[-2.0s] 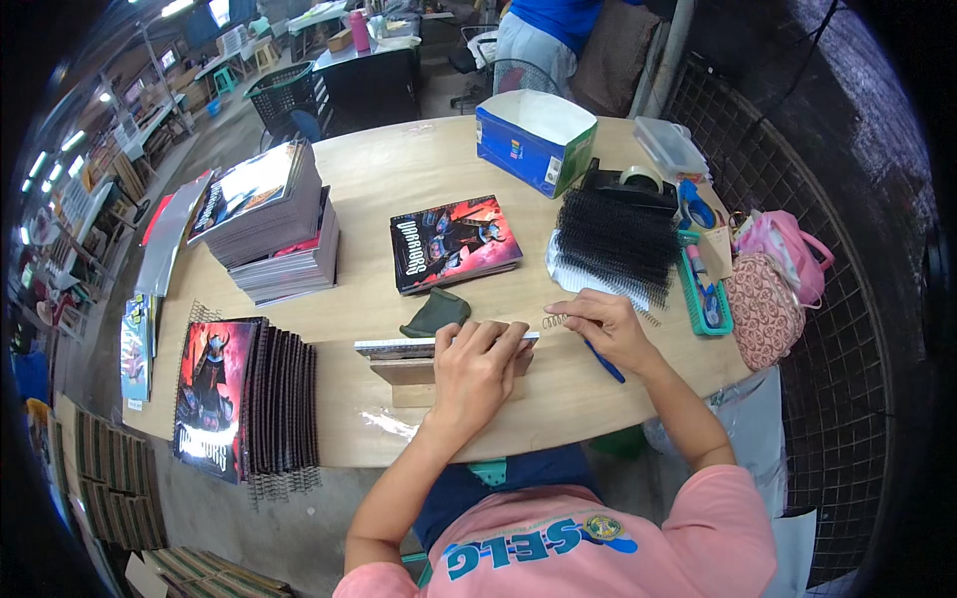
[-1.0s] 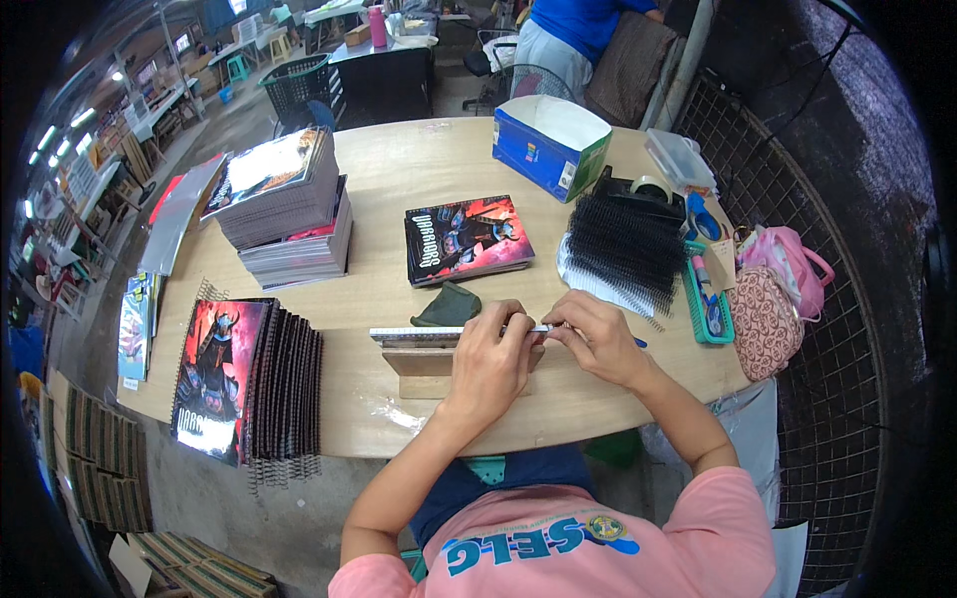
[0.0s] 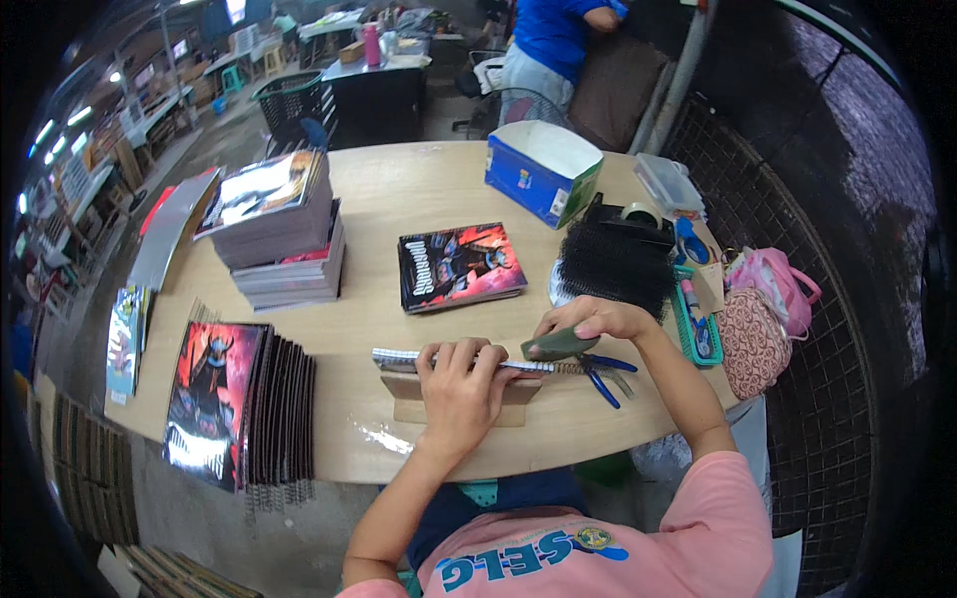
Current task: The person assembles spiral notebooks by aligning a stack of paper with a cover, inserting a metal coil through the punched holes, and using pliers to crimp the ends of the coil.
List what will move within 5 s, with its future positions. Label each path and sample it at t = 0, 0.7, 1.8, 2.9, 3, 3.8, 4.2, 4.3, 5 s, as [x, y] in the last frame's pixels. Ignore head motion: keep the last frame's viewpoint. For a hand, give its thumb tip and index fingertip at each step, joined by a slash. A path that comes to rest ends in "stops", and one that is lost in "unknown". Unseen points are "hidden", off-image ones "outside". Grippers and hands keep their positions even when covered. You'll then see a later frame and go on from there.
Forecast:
Warriors notebook: [449, 363] [469, 362] [457, 366] [482, 370] [479, 368] [486, 364] [483, 364] [473, 363] [222, 408]
black spiral coil: [576, 368] [556, 357] [510, 359] [493, 356] [492, 355] [501, 353] [499, 349] [489, 348] [262, 411]
dark green rubber pad: [558, 344] [518, 334] [469, 334] [468, 325] stops
blue-handled pliers: [601, 374] [601, 374] [601, 374] [595, 371] [599, 370] [406, 313] [477, 318] [570, 277] [600, 350]
left hand: [513, 371]/[500, 358] [503, 370]/[485, 342] [427, 360]/[403, 346] [421, 354]/[413, 344] [421, 354]/[414, 344] [423, 350]/[417, 347] [426, 352]/[416, 346] [413, 344]/[407, 340] [252, 300]/[247, 298]
right hand: [575, 339]/[543, 342] [536, 340]/[523, 331] [479, 338]/[466, 317] [603, 373]/[614, 351] [605, 373]/[615, 353] [439, 329]/[410, 322] [506, 317]/[495, 278] [568, 286]/[566, 251] [602, 358]/[607, 335]

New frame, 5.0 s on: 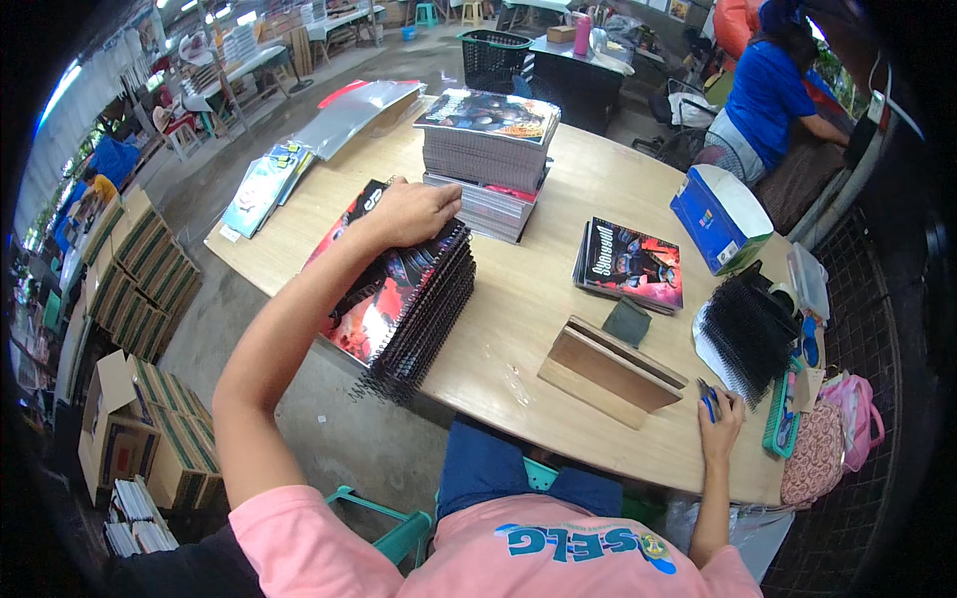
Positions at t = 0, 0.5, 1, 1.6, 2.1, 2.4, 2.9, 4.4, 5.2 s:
Warriors notebook: [632, 263] [632, 263] [628, 257] [567, 281] [647, 345] [639, 345] [605, 343] stops
black spiral coil: [414, 303] [424, 285] stops
left hand: [460, 203]/[451, 200] [571, 295]/[576, 251] [585, 250]/[572, 233] [505, 282]/[503, 252] [576, 346]/[566, 304] [599, 369]/[573, 313] [668, 373]/[687, 357] [678, 372]/[683, 364] [700, 383]/[698, 367]
right hand: [704, 408]/[718, 390] [698, 407]/[722, 378] [677, 376]/[700, 345] [626, 302]/[624, 284] [677, 382]/[682, 359] [700, 356]/[705, 350] [705, 359]/[717, 351] [694, 385]/[695, 375] [619, 345]/[606, 319]

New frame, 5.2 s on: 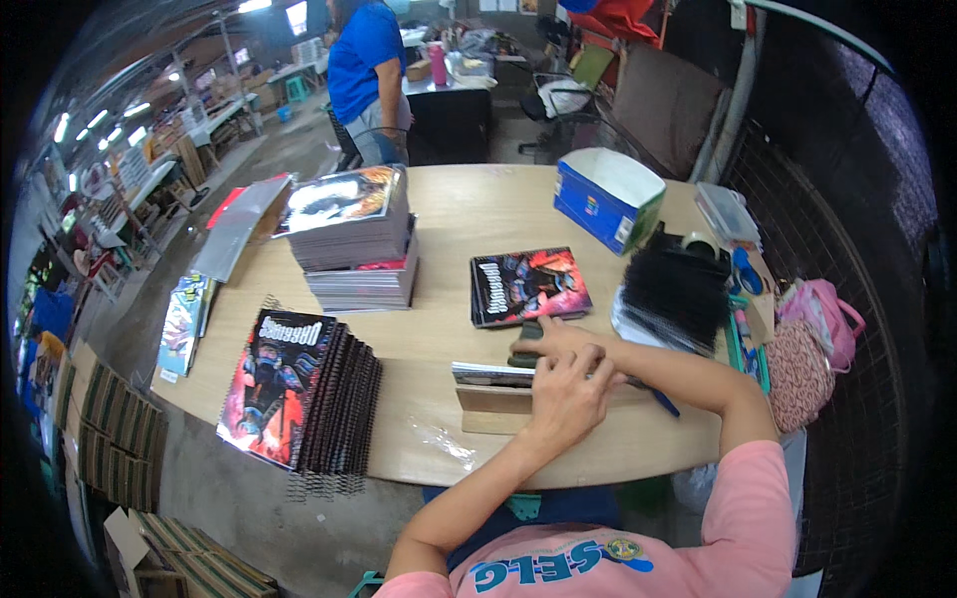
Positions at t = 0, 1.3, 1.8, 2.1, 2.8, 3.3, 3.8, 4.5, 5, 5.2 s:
Warriors notebook: [516, 375] [542, 375] [538, 377] [533, 378] [525, 382] [535, 375] [536, 368] [526, 367] [349, 320] [257, 362]
black spiral coil: [636, 384] [619, 372] [592, 369] [585, 369] [550, 374] [554, 367] [543, 361] [517, 353] [278, 346] [203, 338]
dark green rubber pad: [526, 344] [589, 346] [557, 341] [553, 335] [494, 346] [519, 347] stops
blue-handled pliers: [662, 401] [662, 401] [662, 401] [662, 401] [662, 401] [656, 383] [557, 340] [495, 357] [650, 382] [643, 382]
left hand: [626, 380]/[616, 366] [572, 380]/[554, 344] [505, 379]/[487, 364] [490, 375]/[476, 362] [462, 376]/[443, 350] [480, 371]/[451, 335] [484, 364]/[455, 325] [496, 360]/[469, 326] [233, 321]/[236, 292] [186, 354]/[188, 351]
right hand: [543, 366]/[521, 345] [595, 356]/[583, 341] [565, 356]/[552, 350] [550, 344]/[534, 347] [493, 349]/[496, 354] [653, 396]/[665, 369] [579, 343]/[575, 301] [542, 349]/[532, 313] [652, 384]/[661, 362] [644, 387]/[654, 364]

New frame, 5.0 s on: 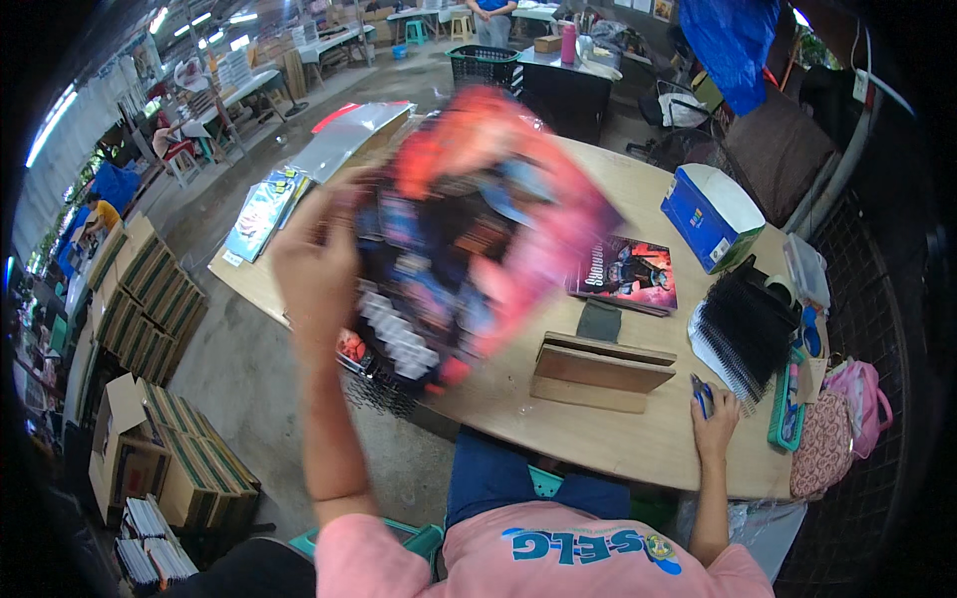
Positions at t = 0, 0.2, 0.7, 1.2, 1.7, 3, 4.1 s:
Warriors notebook: [471, 239] [343, 261] [367, 281] stops
Warriors notebook: [625, 272] [625, 272] [625, 272] [620, 268] [624, 269] [520, 300] [592, 335]
black spiral coil: [374, 247] [297, 222] [337, 247] stops
left hand: [354, 203]/[364, 178] [271, 233]/[272, 232] [346, 265]/[321, 239] [584, 269]/[564, 253] [547, 270]/[541, 236] [471, 310]/[454, 278] [655, 367]/[669, 331]
right hand: [700, 400]/[714, 382] [692, 401]/[707, 382] [683, 397]/[708, 365] [650, 385]/[665, 353] [669, 312]/[676, 285] [595, 323]/[581, 304] [714, 342]/[717, 332]

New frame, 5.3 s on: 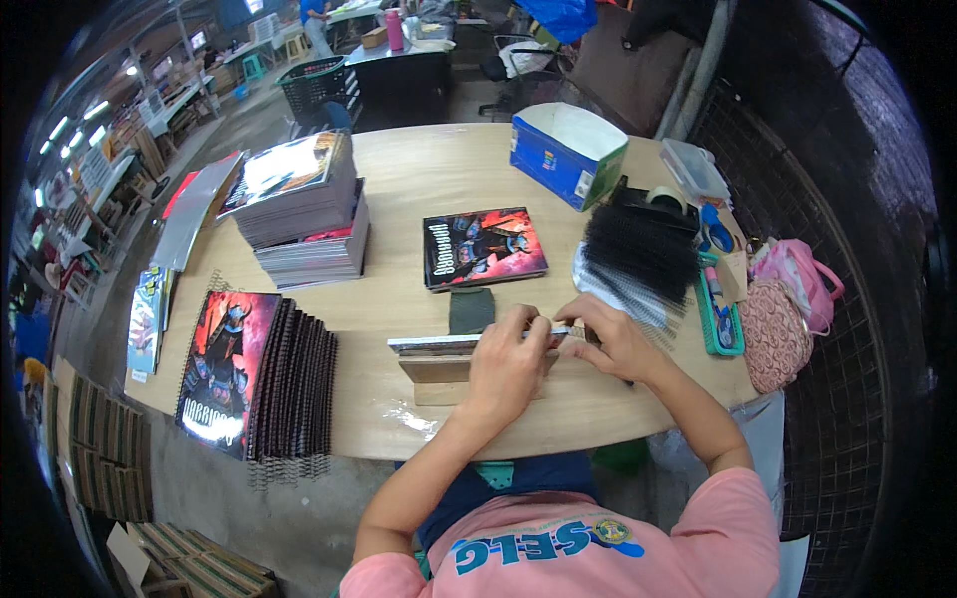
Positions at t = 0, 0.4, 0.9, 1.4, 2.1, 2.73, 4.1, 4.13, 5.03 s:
Warriors notebook: [456, 345] [462, 347] [464, 345] [497, 348] [494, 353] [486, 347] [498, 340] [497, 340] [486, 335]
black spiral coil: [583, 330] [589, 337] [605, 361] [599, 352] [560, 357] [524, 342] [500, 332] [499, 332] [481, 326]
dark green rubber pad: [471, 311] [471, 311] [536, 287] [564, 318] [515, 328] [489, 309] [457, 318] stops
blue-handled pliers: [616, 351] [616, 351] [616, 351] [616, 351] [616, 351] hidden [646, 323] [650, 312] [465, 307]
left hand: [549, 340]/[547, 333] [571, 358]/[569, 337] [561, 357]/[559, 333] [508, 350]/[504, 337] [454, 343]/[447, 330] [422, 341]/[413, 326] [433, 333]/[428, 326] stops
right hand: [569, 343]/[570, 330] [515, 317]/[491, 297] [547, 319]/[518, 303] [571, 325]/[548, 317] [528, 317]/[519, 309] [496, 288]/[473, 304] [638, 327]/[649, 301] [643, 314]/[653, 288] [473, 321]/[459, 283]

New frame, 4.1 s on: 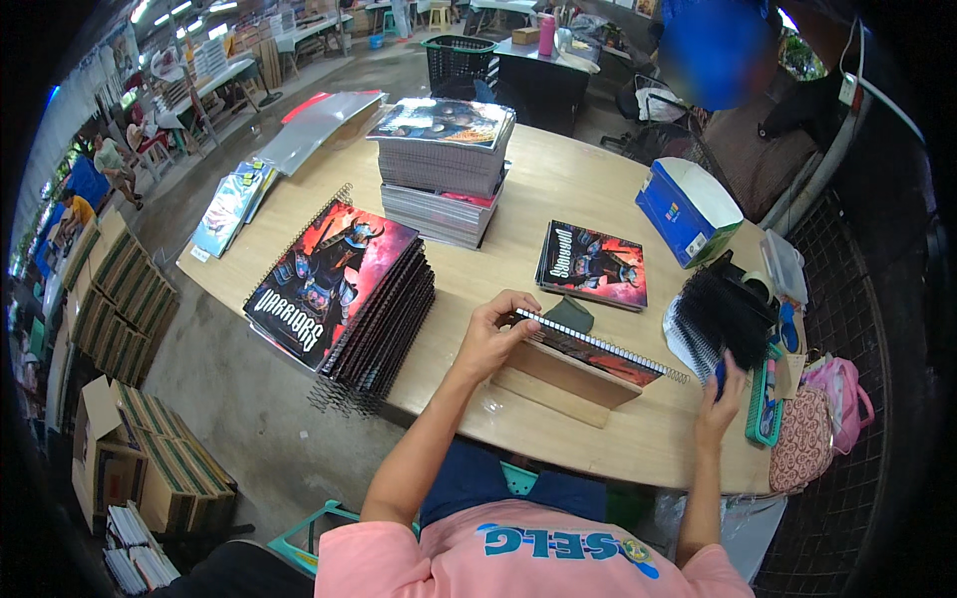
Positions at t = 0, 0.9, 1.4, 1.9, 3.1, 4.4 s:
Warriors notebook: [589, 351] [581, 344] [588, 349] [541, 305] [335, 271] [325, 273]
Warriors notebook: [592, 265] [592, 265] [592, 265] [592, 265] [592, 265] [521, 272]
black spiral coil: [601, 344] [583, 334] [592, 339] [570, 279] [380, 302] [367, 293]
blue-handled pliers: [719, 374] [593, 309] [670, 398] [675, 405] stops
left hand: [539, 324]/[535, 317] [541, 329]/[535, 313] [567, 334]/[535, 264] [533, 341]/[443, 275] [238, 285]/[256, 270] [476, 258]/[469, 235]
right hand: [711, 374]/[727, 355] [590, 324]/[588, 287] [674, 392]/[692, 367] [578, 250]/[544, 202] [420, 212]/[417, 207] [594, 306]/[598, 279]

